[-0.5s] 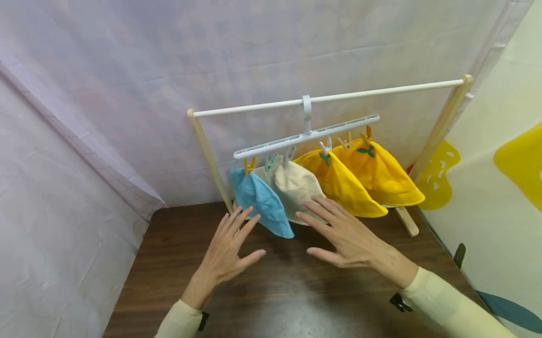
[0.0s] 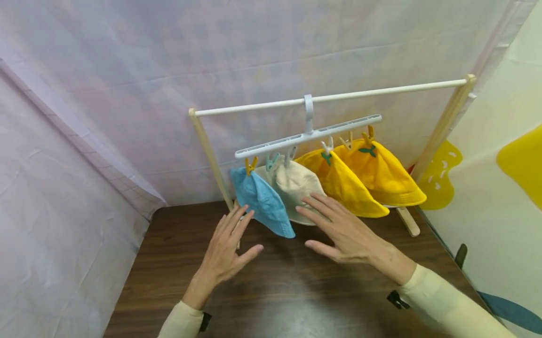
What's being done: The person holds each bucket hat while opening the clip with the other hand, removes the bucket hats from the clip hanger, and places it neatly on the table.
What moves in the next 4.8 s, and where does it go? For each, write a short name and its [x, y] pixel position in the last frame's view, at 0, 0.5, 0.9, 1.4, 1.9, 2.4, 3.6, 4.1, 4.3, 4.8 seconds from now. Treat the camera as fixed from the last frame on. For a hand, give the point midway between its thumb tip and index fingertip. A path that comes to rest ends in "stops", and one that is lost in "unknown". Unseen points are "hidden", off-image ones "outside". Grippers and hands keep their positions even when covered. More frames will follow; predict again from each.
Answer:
left hand: [265, 227] [263, 222] [262, 218] [260, 213] [264, 207] [267, 203] [273, 197] [269, 200] [268, 202] [264, 203]
right hand: [308, 223] [308, 220] [307, 216] [304, 210] [302, 204] [298, 200] [295, 196] [291, 194] [290, 192] [282, 188]

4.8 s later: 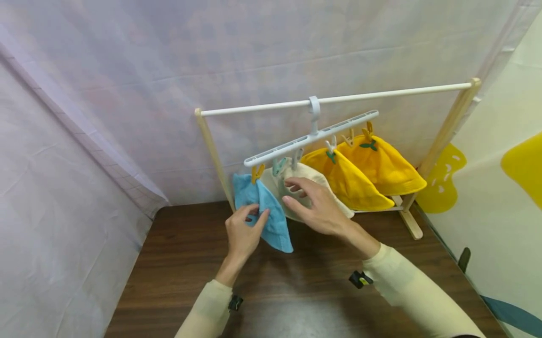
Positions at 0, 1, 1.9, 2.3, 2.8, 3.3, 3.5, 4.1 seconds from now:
light blue bucket hat: [263, 209] [265, 213] [266, 214] [266, 215] [265, 214] [267, 215] [267, 217] [271, 229]
right hand: [292, 189] [280, 182] [272, 178] stops

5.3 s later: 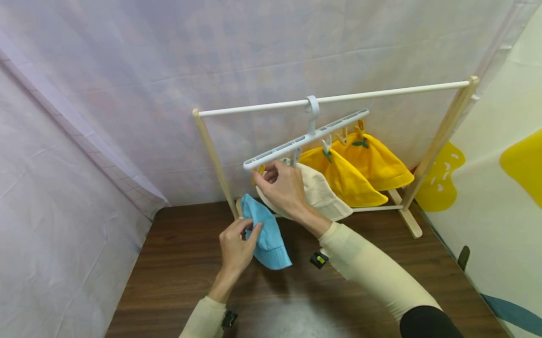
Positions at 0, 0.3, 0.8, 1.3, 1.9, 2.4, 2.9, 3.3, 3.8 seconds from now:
light blue bucket hat: [265, 233] [265, 233] [265, 234] [263, 234] [261, 234] [258, 236] [257, 240] [253, 243] [248, 244]
left hand: [267, 222] [266, 222] [265, 223] [265, 223] [263, 223] [260, 225] [259, 228] [256, 231] [251, 231]
right hand: [267, 172] [269, 169] [269, 170] [272, 169] [287, 166] [311, 160] [323, 150] [329, 144] [327, 138]

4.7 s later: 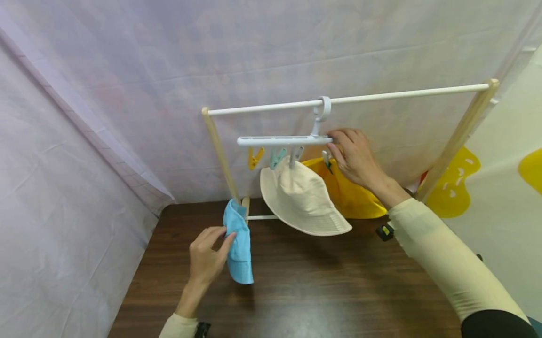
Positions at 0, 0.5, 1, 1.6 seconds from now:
light blue bucket hat: [238, 242] [230, 242] [222, 245] [208, 243]
left hand: [241, 229] [232, 231] [225, 234] [208, 230]

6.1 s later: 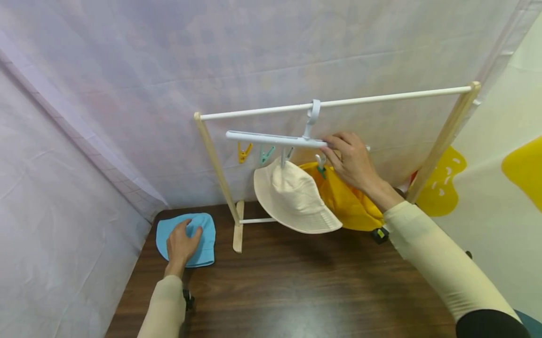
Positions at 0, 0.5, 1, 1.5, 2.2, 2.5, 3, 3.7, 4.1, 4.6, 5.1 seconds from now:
left hand: [205, 221] [206, 221] [206, 221] [208, 222] [219, 227] [225, 226] [235, 221] [253, 214] [264, 211] [276, 206] [284, 200]

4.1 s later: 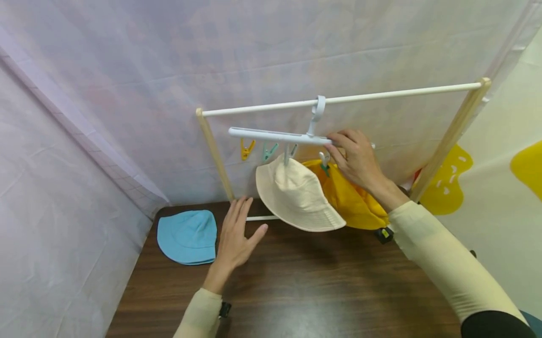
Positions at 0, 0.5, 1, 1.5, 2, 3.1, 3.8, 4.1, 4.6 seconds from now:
left hand: [267, 209] [279, 204] [286, 198] [289, 194] [293, 188] [296, 184] stops

